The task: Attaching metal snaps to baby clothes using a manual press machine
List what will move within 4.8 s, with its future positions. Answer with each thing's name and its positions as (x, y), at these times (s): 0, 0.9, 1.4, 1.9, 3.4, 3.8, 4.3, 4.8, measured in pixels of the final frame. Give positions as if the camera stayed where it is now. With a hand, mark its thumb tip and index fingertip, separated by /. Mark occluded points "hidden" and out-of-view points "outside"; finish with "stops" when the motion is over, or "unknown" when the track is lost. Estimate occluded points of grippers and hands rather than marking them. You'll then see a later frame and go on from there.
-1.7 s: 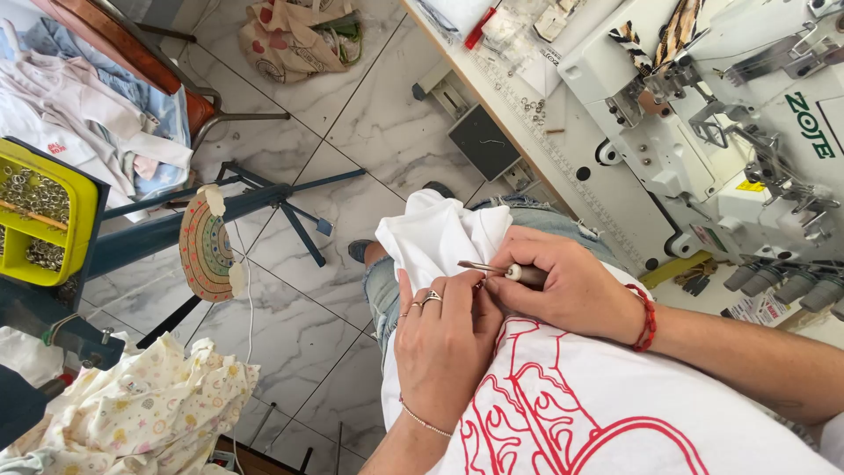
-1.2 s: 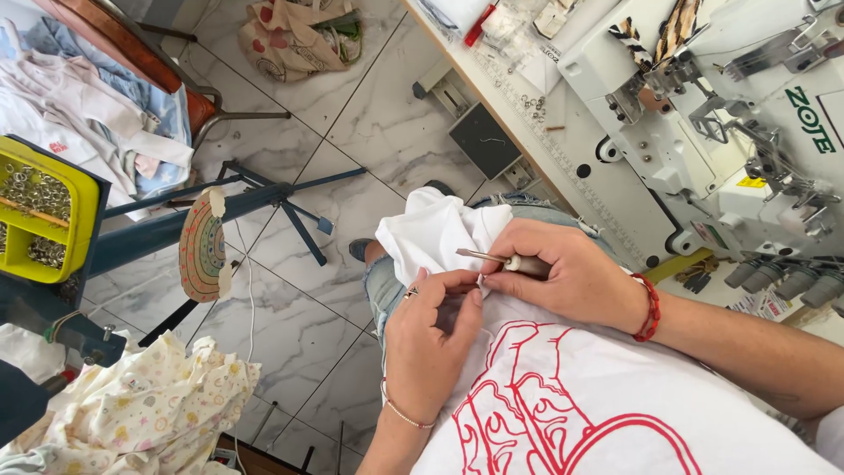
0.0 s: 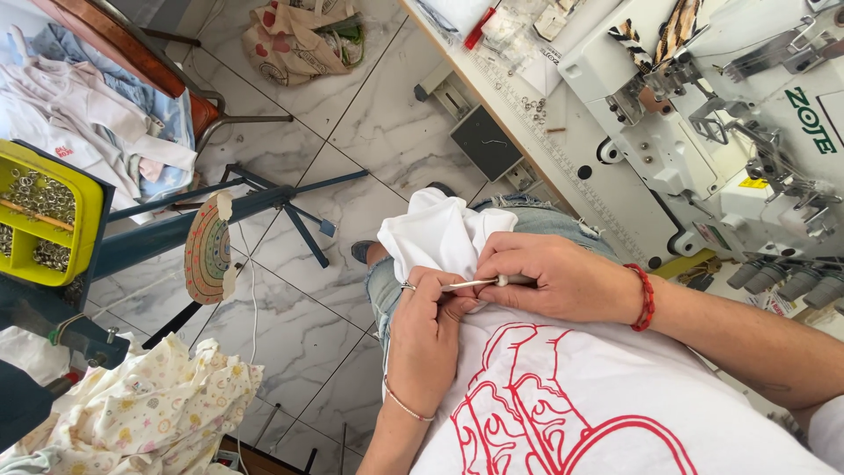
white baby garment: (443, 237) (451, 239) (450, 238) (447, 240) (442, 238) (439, 236) (442, 236) (425, 225)
small screwdriver with cream handle: (497, 281) (500, 281) (498, 278) (499, 281) (498, 272) (492, 276) (496, 279) (494, 262)
left hand: (462, 294)/(465, 295) (472, 288)/(471, 295) (477, 287)/(475, 292) (473, 285)/(473, 291) (468, 290)/(466, 286) (459, 287)/(461, 283) (455, 287)/(460, 290) (439, 269)/(454, 289)
right hand: (487, 296)/(482, 293) (487, 296)/(480, 292) (491, 293)/(475, 290) (486, 294)/(475, 292) (484, 283)/(480, 284) (478, 287)/(475, 288) (482, 299)/(474, 291) (472, 293)/(458, 277)

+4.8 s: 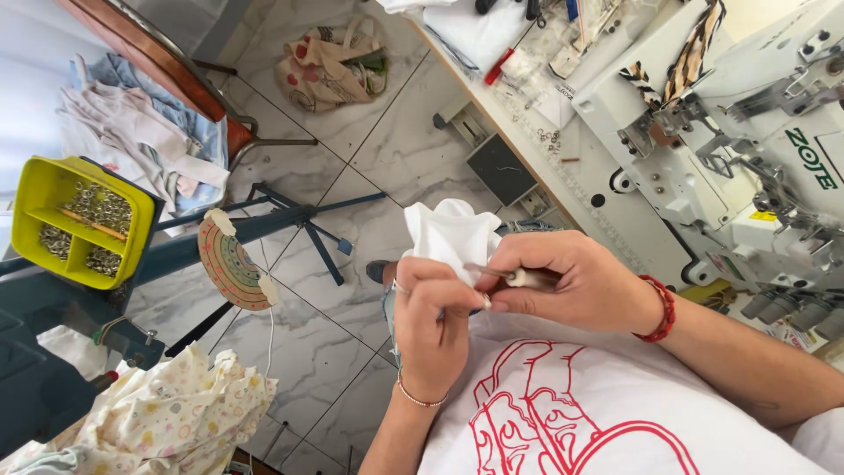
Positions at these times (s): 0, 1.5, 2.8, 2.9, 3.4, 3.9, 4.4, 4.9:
white baby garment: (451, 240) (467, 243) (466, 242) (466, 241) (464, 243) (466, 244) (469, 249) (466, 242)
small screwdriver with cream handle: (513, 276) (528, 274) (525, 279) (525, 276) (526, 278) (521, 284) (539, 256) (530, 263)
left hand: (463, 281)/(476, 299) (464, 269)/(470, 260) (469, 273)/(470, 274) (467, 273)/(471, 267) (472, 273)/(482, 264) (472, 272)/(475, 274) (485, 283)/(484, 279) (491, 277)/(491, 270)
right hand: (492, 303)/(480, 288) (530, 284)/(516, 271) (519, 288)/(511, 275) (520, 282)/(513, 270) (518, 281)/(514, 276) (516, 275)/(517, 293) (535, 248)/(521, 263) (504, 279)/(506, 256)

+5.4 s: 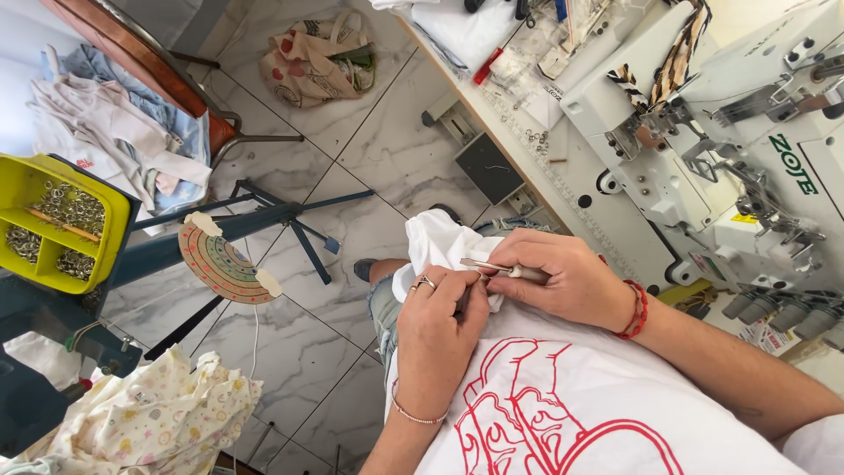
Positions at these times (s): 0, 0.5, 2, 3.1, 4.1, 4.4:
small screwdriver with cream handle: (508, 269) (509, 266) (532, 289) (509, 292) stops
left hand: (477, 284)/(478, 281) (477, 282)/(478, 280) (465, 277)/(467, 276) (467, 268)/(463, 270) (458, 265)/(459, 265) (460, 266)/(460, 267)
right hand: (493, 286)/(486, 271) (490, 281)/(493, 269) (527, 301)/(512, 287) (515, 285)/(507, 321) (514, 288)/(515, 320) (511, 287)/(518, 316)

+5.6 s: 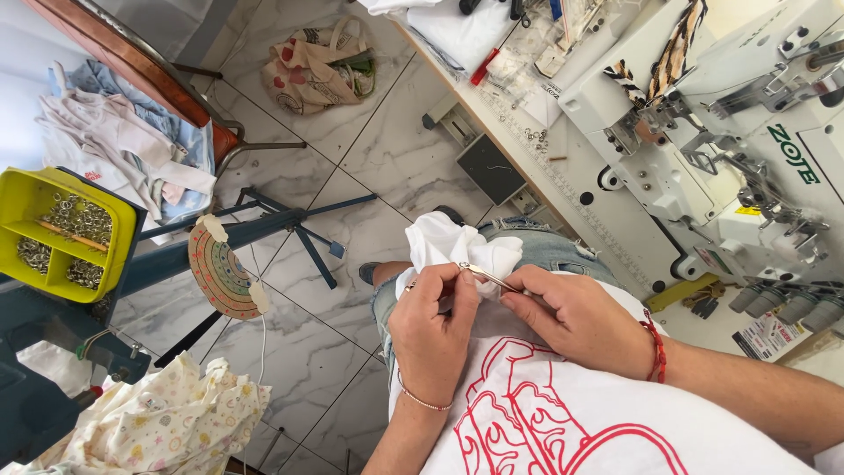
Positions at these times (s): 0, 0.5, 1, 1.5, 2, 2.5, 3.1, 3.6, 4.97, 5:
white baby garment: (460, 249) (462, 252) (453, 250) (448, 252) (453, 250) (442, 249) (443, 250) (443, 250) (451, 253) (452, 254)
small screwdriver with cream handle: (517, 292) (513, 295) (521, 287) (537, 249) (529, 219) (512, 255) (511, 284) (520, 273) (548, 294) (548, 294)
left hand: (464, 276)/(463, 284) (465, 280)/(463, 291) (455, 281)/(443, 265) (491, 285)/(472, 246) (491, 287)/(475, 248) (480, 290)/(478, 283) (477, 296)/(474, 299) (473, 293)/(474, 294) (490, 299)/(491, 290) (490, 300)/(491, 290)
right hand: (510, 301)/(506, 298) (511, 291)/(508, 323) (520, 293)/(525, 313) (514, 265)/(503, 264) (503, 234)/(516, 249) (493, 283)/(494, 277) (488, 300)/(490, 289) (498, 304)/(502, 282) (553, 301)/(528, 284) (554, 300)/(529, 285)

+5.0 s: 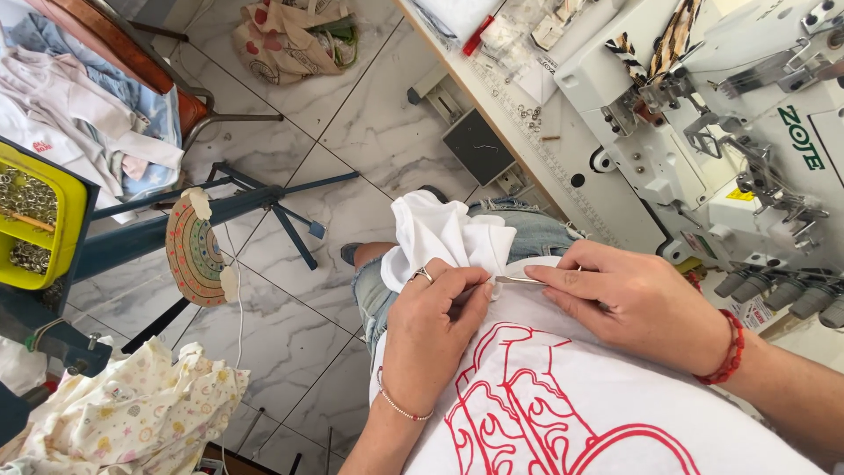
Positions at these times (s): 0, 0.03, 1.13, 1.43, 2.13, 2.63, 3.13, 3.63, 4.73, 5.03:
small screwdriver with cream handle: (547, 284) (547, 284) (547, 288) (543, 285) (551, 283) (535, 280) (539, 286) (539, 291) (530, 293) (572, 272)
left hand: (486, 289)/(487, 279) (486, 290)/(487, 279) (488, 291)/(494, 286) (482, 286)/(489, 282) (479, 283)/(482, 280) (479, 275)/(482, 273) (481, 280)/(484, 275) (480, 279)/(485, 277) (477, 280)/(480, 287) (480, 279)/(479, 262)
right hand: (553, 292)/(526, 273) (554, 291)/(527, 274) (564, 295)/(523, 285) (559, 296)/(526, 276) (561, 297)/(540, 276) (545, 290)/(515, 270) (540, 291)/(519, 276) (539, 297)/(523, 289) (538, 318)/(518, 283) (557, 287)/(544, 267)

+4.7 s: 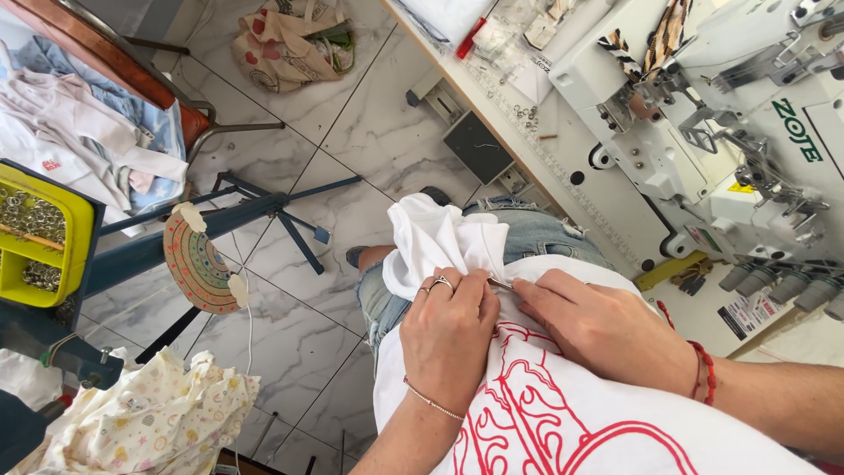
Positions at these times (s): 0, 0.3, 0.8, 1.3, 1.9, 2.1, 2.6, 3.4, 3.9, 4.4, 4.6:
small screwdriver with cream handle: (529, 296) (570, 274) (520, 237) (537, 274) (539, 275) (542, 274) (541, 272) (538, 283) (516, 238) (513, 248) (519, 250)
left hand: (476, 284)/(479, 291) (478, 283)/(477, 267) (480, 284)/(478, 274) (484, 286)/(486, 281) (488, 290)/(491, 286) (488, 290)/(494, 289) (484, 283)/(493, 280) (483, 276)/(494, 277) (486, 284)/(464, 266) (483, 287)/(471, 287) (489, 288)/(476, 281)
right hand: (538, 319)/(517, 285) (554, 289)/(542, 270) (515, 259)/(485, 229) (540, 275)/(520, 270) (548, 272)/(516, 269) (546, 277)/(522, 270) (556, 272)/(519, 269) (551, 294)/(518, 265) (495, 267)/(492, 268) (510, 276)/(499, 281) (509, 273)/(498, 277)

